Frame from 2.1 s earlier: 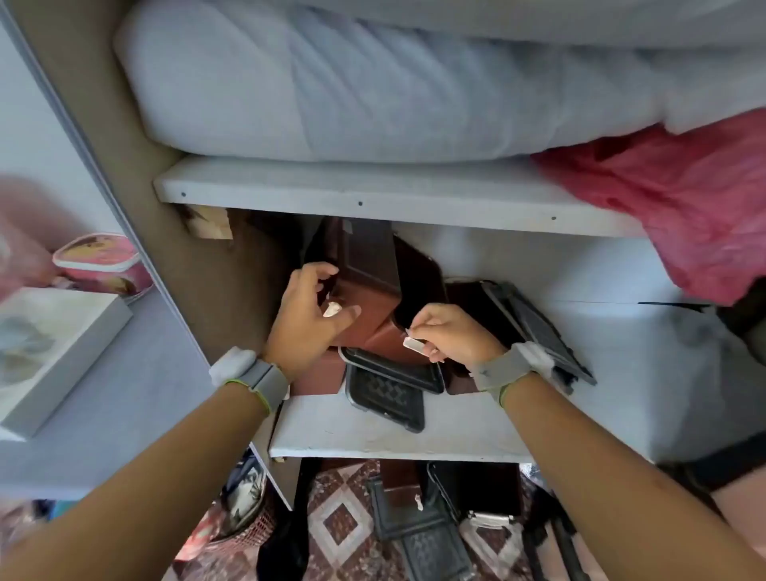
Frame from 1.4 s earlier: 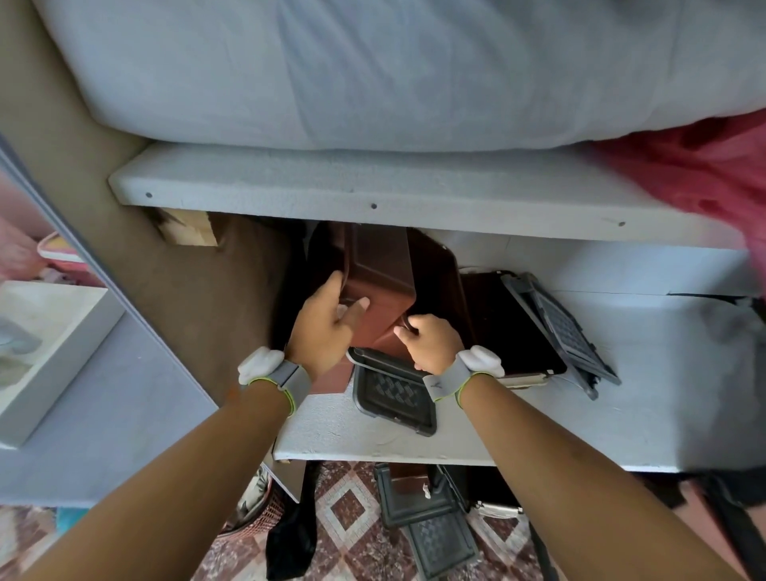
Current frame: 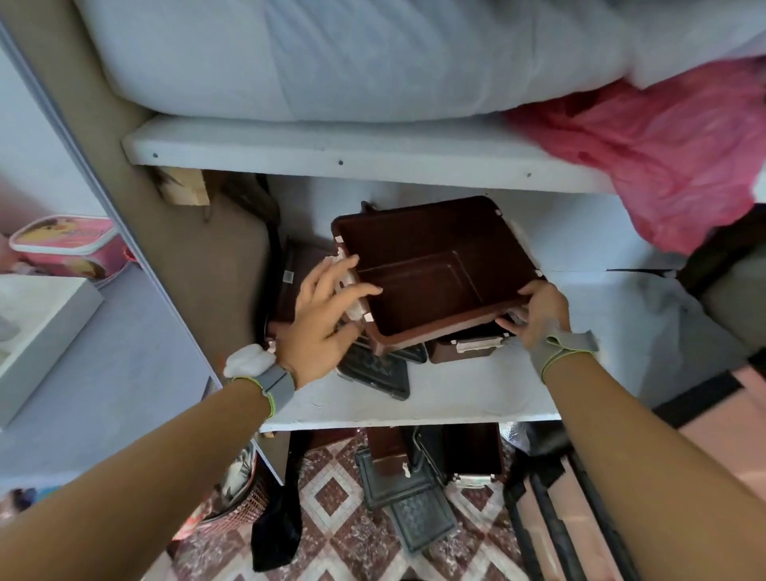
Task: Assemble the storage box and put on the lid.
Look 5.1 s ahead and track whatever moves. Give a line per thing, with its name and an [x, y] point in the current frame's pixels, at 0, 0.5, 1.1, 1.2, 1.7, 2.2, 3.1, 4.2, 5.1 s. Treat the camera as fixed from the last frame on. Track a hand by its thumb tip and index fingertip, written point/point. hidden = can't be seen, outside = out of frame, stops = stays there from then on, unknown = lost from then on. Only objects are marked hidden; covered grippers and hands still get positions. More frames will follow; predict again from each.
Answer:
brown plastic storage box: [433, 270] [495, 331] [480, 398] [476, 393] [478, 392] [477, 394] [439, 413] [492, 348] hidden
gray plastic lid: [524, 298] [524, 298] [524, 298] [524, 298] [522, 297] [520, 295] [511, 369] [472, 409] [468, 399]
left hand: [353, 327]/[380, 295] [423, 347]/[434, 308] [413, 410]/[426, 375] [406, 406]/[421, 376] [411, 395]/[418, 374] [411, 402]/[427, 379] [412, 344]/[436, 379] [426, 372]/[423, 369] [423, 387]/[414, 395]
right hand: [515, 298]/[517, 291] [583, 372]/[587, 365] [555, 435]/[554, 428] [551, 432]/[544, 432] [557, 348]/[561, 360] [518, 324]/[523, 314] [464, 395]/[464, 388] [552, 382]/[551, 391] [536, 377]/[533, 389]

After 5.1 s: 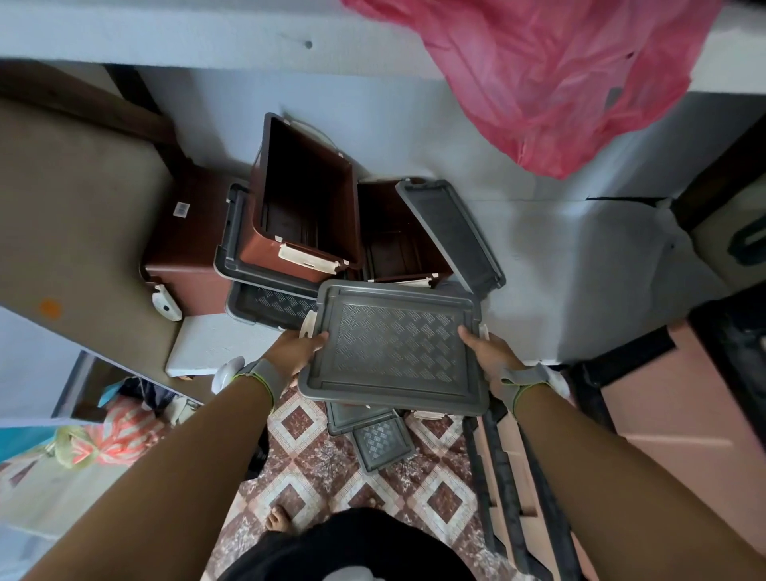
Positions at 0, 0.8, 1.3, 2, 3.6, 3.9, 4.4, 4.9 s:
brown plastic storage box: hidden hidden [398, 411] [182, 243] [301, 196] [318, 201] [205, 231] [194, 296]
brown plastic storage box: [188, 243] [188, 243] [188, 243] [200, 278] [415, 290] [428, 293] [435, 240] [435, 240]
gray plastic lid: [395, 345] [396, 344] [401, 340] [247, 164] [365, 154] [378, 155] [244, 166] [222, 232]
left hand: [329, 335]/[324, 343] [327, 324]/[316, 346] [312, 314]/[313, 328] [164, 272]/[145, 259] [386, 241]/[376, 239] [398, 249]/[392, 246] [198, 272]/[213, 267] [192, 272]/[191, 274]
right hand: [456, 326]/[458, 338] [473, 338]/[474, 344] [468, 328]/[462, 325] [346, 169]/[342, 160] [401, 158]/[416, 163] [417, 158]/[429, 162] [278, 191]/[292, 191] [251, 271]/[250, 278]

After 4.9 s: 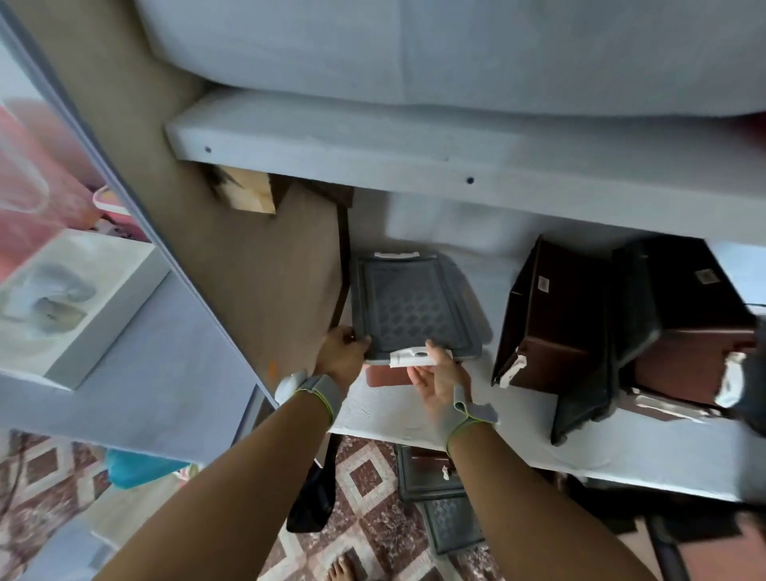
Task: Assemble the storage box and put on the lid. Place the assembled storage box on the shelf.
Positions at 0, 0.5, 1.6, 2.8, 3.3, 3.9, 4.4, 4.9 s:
brown plastic storage box: [393, 374] [379, 362] [349, 346] [435, 399] stops
brown plastic storage box: [551, 317] [551, 317] [551, 319] [467, 333] [455, 363] [445, 386] [457, 421] [445, 437]
gray plastic lid: [410, 305] [386, 302] [379, 294] [392, 300] stops
gray plastic lid: [586, 389] [586, 389] [586, 389] [613, 325] [591, 329] [547, 358] [540, 403] [535, 422]
left hand: [367, 337]/[364, 338] [360, 349]/[356, 322] [420, 344]/[426, 336] [521, 413]/[519, 404] [453, 472]/[472, 461] [395, 412]/[385, 414] [410, 436]/[413, 420] [437, 420]/[429, 423]
right hand: [423, 345]/[418, 351] [426, 355]/[429, 356] [490, 370]/[488, 389] [616, 362]/[618, 371] [614, 385]/[606, 369] [617, 429]/[610, 396] [659, 461]/[637, 443] [615, 459]/[607, 466]

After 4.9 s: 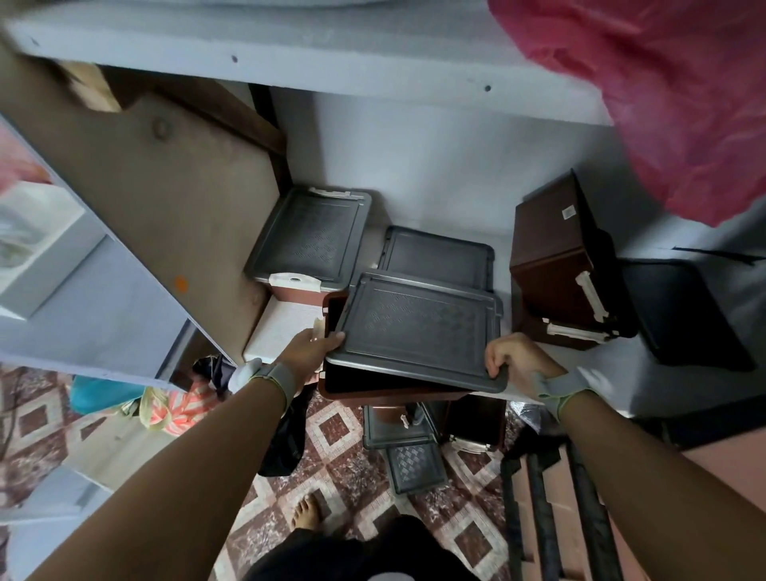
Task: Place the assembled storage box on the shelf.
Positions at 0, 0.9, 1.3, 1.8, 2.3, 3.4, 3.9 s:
brown plastic storage box: [389, 377] [403, 371] [412, 397] [420, 405] hidden hidden [420, 357]
gray plastic lid: [419, 329] [419, 317] [416, 337] [419, 345] [418, 345] [420, 347] [430, 295]
left hand: [343, 336]/[340, 342] [319, 307]/[332, 345] [345, 346]/[346, 333] [350, 356]/[353, 334] [347, 351]/[347, 350] [347, 333]/[335, 355] [341, 269]/[349, 274]
right hand: [493, 363]/[485, 369] [495, 347]/[512, 297] [491, 342]/[487, 312] [494, 342]/[496, 347] [491, 353]/[490, 356] [493, 351]/[497, 359] [505, 301]/[491, 302]

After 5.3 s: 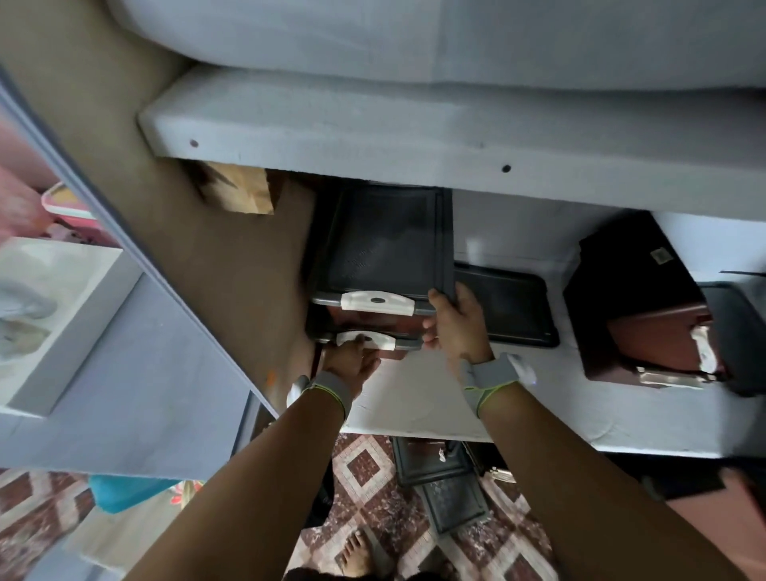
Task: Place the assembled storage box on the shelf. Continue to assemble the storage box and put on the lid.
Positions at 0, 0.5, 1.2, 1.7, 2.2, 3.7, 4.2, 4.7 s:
brown plastic storage box: [385, 353] [389, 369] [394, 385] [395, 386] [394, 365] [384, 359] stops
brown plastic storage box: [381, 320] [376, 340] [371, 352] [375, 348] [377, 332] [372, 323] stops
brown plastic storage box: [646, 294] [646, 294] [646, 294] [646, 294] [646, 294] [674, 332] [622, 304] [539, 343]
gray plastic lid: [365, 339] [371, 354] [368, 368] [370, 368] [374, 349] [435, 353] stops
gray plastic lid: [385, 246] [384, 258] [377, 269] [383, 266] [383, 254] stops
left hand: [363, 341]/[372, 342] [355, 361]/[369, 352] [365, 378]/[377, 372] [366, 381]/[378, 373] [371, 356]/[372, 352] [723, 302]/[675, 302] [600, 284]/[614, 282] [486, 361]/[498, 342]
right hand: [432, 290]/[432, 291] [436, 315]/[432, 310] [436, 326]/[432, 326] [439, 325]/[435, 328] [436, 308]/[441, 314] [723, 380]/[719, 382] outside/[741, 332] [666, 335]/[668, 319]

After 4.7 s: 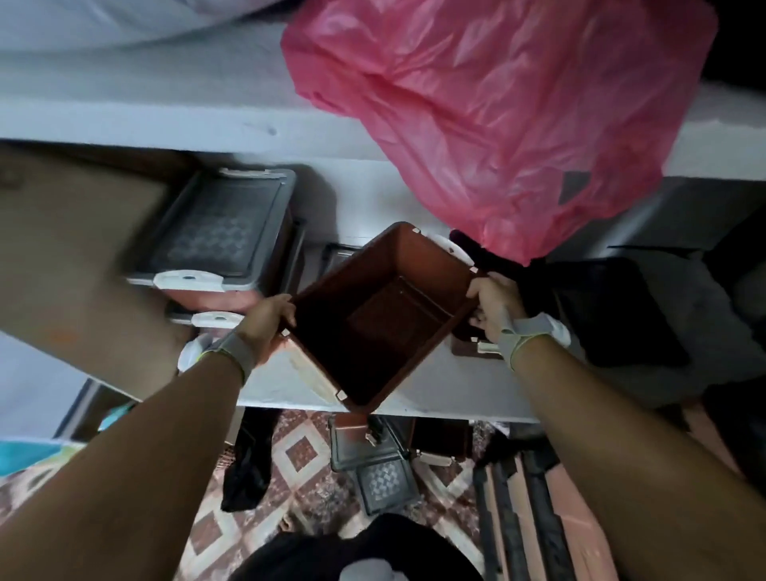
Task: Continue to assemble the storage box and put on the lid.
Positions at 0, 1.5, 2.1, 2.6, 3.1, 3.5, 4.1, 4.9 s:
brown plastic storage box: [381, 314] [344, 372] [337, 375] [340, 374] [346, 370] [280, 422] [335, 420] [311, 444]
gray plastic lid: [339, 256] [360, 276] [361, 278] [345, 275] [360, 267] [365, 352] [365, 362] [347, 377]
left hand: [290, 325]/[302, 307] [282, 365]/[272, 331] [281, 365]/[274, 335] [287, 363]/[284, 349] [278, 343]/[285, 352] [270, 333]/[280, 336] [286, 353]/[276, 333] [277, 368]/[277, 371]
right hand: [470, 297]/[472, 283] [390, 307]/[395, 311] [370, 305]/[373, 301] [383, 273]/[379, 266] [391, 235]/[391, 226] [374, 298]/[380, 300] [387, 298]/[392, 289] [413, 382]/[411, 394]

